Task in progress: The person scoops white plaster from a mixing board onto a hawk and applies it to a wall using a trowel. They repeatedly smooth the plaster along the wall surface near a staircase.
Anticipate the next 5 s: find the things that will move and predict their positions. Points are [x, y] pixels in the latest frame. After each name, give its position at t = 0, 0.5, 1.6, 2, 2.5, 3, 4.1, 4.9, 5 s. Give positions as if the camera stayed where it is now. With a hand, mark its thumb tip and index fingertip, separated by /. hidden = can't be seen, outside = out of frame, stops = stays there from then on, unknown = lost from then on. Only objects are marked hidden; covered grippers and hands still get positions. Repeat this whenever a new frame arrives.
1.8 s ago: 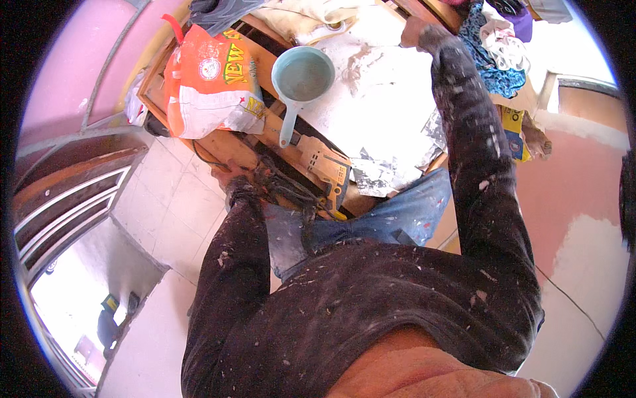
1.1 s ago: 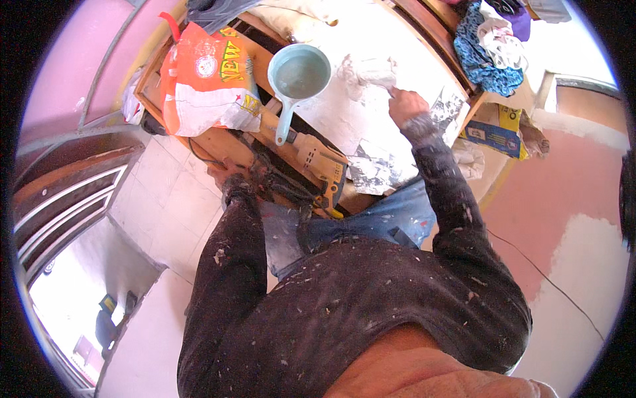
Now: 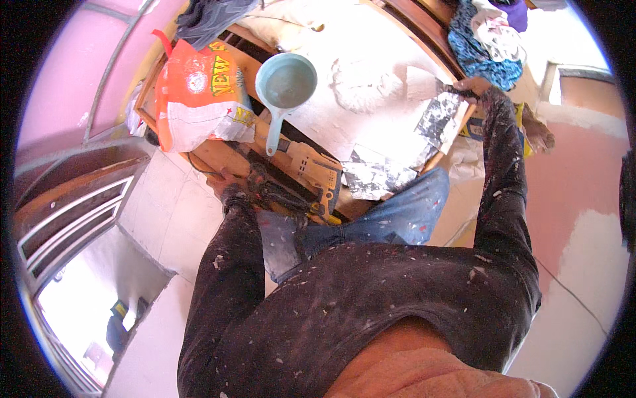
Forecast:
black-handled putty knife: [427, 85] [366, 82] [333, 79] [327, 73] [346, 77] [388, 136] [368, 82] [386, 103] [393, 97]
left hand: [224, 165]/[213, 176] [223, 172]/[212, 183] [223, 171]/[213, 183] [223, 170]/[209, 181] [220, 170]/[210, 181] [222, 174]/[212, 184] [223, 172]/[211, 185] [277, 174]/[266, 160] [322, 151]/[328, 148]
right hand: [456, 84]/[456, 89] [385, 101]/[386, 99] [354, 93]/[356, 87] [349, 86]/[349, 82] [366, 87]/[356, 87] [414, 154]/[410, 161] [385, 111]/[379, 92] [398, 122]/[401, 110] [399, 126]/[400, 119]

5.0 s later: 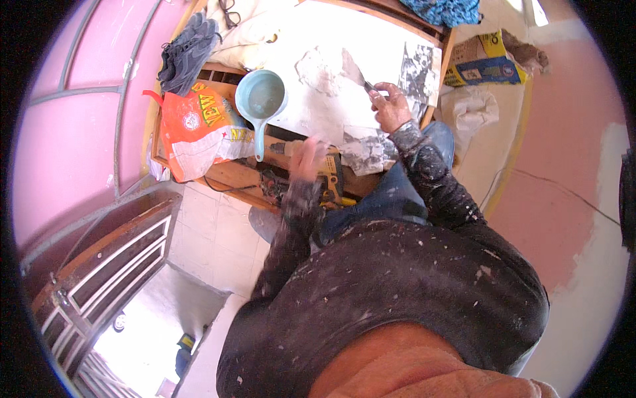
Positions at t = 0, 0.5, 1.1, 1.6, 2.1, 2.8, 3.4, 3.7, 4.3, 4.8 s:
black-handled putty knife: [355, 71] [317, 81] [324, 78] [335, 74] [321, 83] [318, 82] [331, 94] [333, 94] [322, 89] [306, 113]
small metal scraper blade: [415, 68] [415, 68] [378, 76] [349, 88] [343, 49] [378, 84] [338, 62] [349, 68] [342, 66] [389, 80]
left hand: [310, 140]/[319, 136] [333, 103]/[332, 102] [335, 102]/[332, 101] [336, 96]/[339, 98] [325, 109]/[325, 109] [316, 100]/[308, 93] [321, 119]/[311, 107] [326, 120]/[339, 121] [310, 116]/[299, 104] [315, 140]/[301, 124]
right hand: [370, 95]/[371, 89] [410, 90]/[428, 57] [390, 68]/[389, 65] [350, 99]/[349, 90] [348, 51]/[353, 47] [384, 89]/[381, 85] [348, 64]/[351, 54] [360, 65]/[358, 68] [354, 64]/[344, 61] [394, 77]/[401, 69]

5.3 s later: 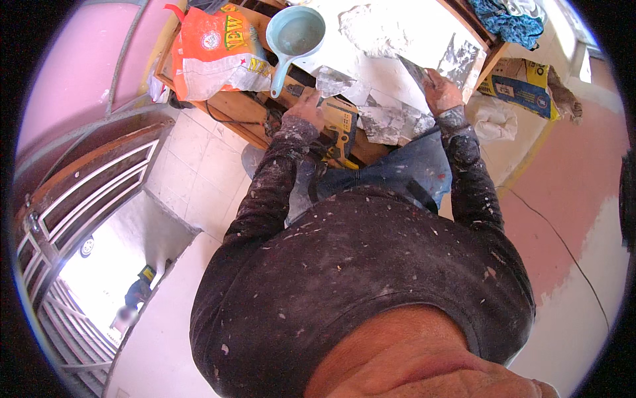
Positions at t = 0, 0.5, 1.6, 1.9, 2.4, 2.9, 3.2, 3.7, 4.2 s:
black-handled putty knife: [331, 84] [325, 64] [334, 57] stops
small metal scraper blade: [415, 74] [352, 75] [431, 69] [435, 60] [438, 60] [404, 83] [402, 79] [421, 68] [420, 55]
wide metal plastering blade (hawk): [385, 122] [385, 122] [388, 120] [385, 119] [371, 59] [351, 57] [338, 76] [332, 83] [322, 87]
left hand: [320, 110]/[317, 90] [318, 89]/[311, 72] [391, 136]/[384, 132] [384, 135]/[378, 127] [355, 53]/[364, 47] [333, 47]/[337, 34] [321, 64]/[328, 47] [313, 75]/[325, 61] [301, 79]/[317, 66]
right hand: [423, 81]/[427, 70] [373, 86]/[366, 77] [440, 73]/[436, 63] [439, 69]/[440, 60] [433, 66]/[434, 53] [423, 92]/[420, 82] [423, 88]/[420, 76] [443, 81]/[432, 73] [440, 60]/[424, 54]

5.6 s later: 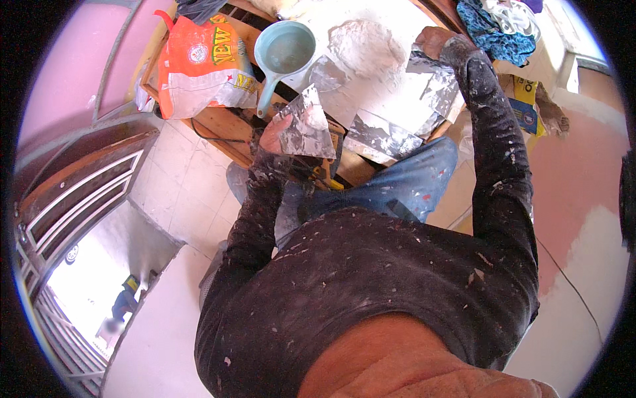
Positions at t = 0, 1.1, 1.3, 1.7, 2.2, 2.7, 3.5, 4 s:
small metal scraper blade: [417, 52] [394, 110] [400, 90] [395, 76] [391, 87] [405, 76] [422, 78] [498, 94]
wide metal plastering blade (hawk): [305, 127] [310, 124] [313, 122] [309, 126] [325, 104] [370, 65] [325, 78] [411, 87]
left hand: [289, 114]/[307, 103] [291, 110]/[308, 99] [294, 110]/[312, 99] [290, 113]/[307, 101] [304, 94]/[323, 87] [350, 45]/[366, 42] [301, 52]/[320, 45] [357, 0]/outside
right hand: [422, 45]/[418, 44] [414, 127]/[402, 115] [416, 107]/[405, 95] [409, 93]/[397, 85] [415, 101]/[401, 93] [414, 91]/[409, 71] [438, 95]/[429, 83] [494, 138]/[483, 97]

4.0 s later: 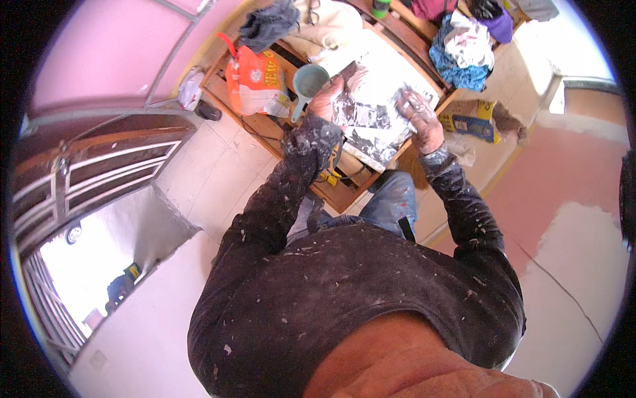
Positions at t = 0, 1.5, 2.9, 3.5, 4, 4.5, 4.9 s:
small metal scraper blade: [409, 103] [509, 245] [581, 104] [582, 95] [583, 92] [582, 97] [582, 88]
wide metal plastering blade (hawk): [356, 103] [489, 210] hidden hidden hidden hidden hidden
left hand: [337, 76]/[356, 65] [492, 188]/[497, 192] unknown
right hand: [415, 127]/[396, 105] [505, 252]/[505, 251] [581, 108]/[579, 108] [582, 99]/[580, 99] [580, 90]/[580, 92] [577, 88]/[580, 93] [584, 90]/[582, 92]

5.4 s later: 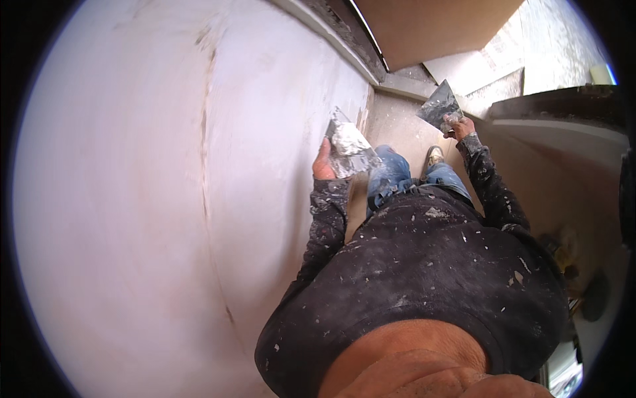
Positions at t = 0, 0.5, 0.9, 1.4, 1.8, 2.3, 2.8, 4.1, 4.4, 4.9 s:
small metal scraper blade: [440, 107] [402, 115] [399, 110] [398, 121] [402, 106] [392, 116] [417, 113] [378, 99] [367, 87] [378, 91]
wide metal plastering blade (hawk): [349, 145] [363, 142] [361, 143] [355, 143] [345, 119] [359, 137] [338, 137] [329, 150] stops
left hand: [323, 138]/[337, 126] [336, 134]/[354, 121] [333, 132]/[351, 120] [331, 134]/[347, 124] [320, 117]/[331, 104] [334, 127]/[351, 118] [314, 131]/[326, 115] [304, 145]/[314, 127] stops
right hand: [444, 116]/[443, 120] [405, 123]/[408, 127] [405, 115]/[404, 116] [408, 123]/[407, 126] [413, 120]/[411, 115] [417, 125]/[398, 122] [430, 127]/[419, 112] [380, 114]/[382, 94] [371, 104]/[368, 83] [381, 109]/[380, 88]

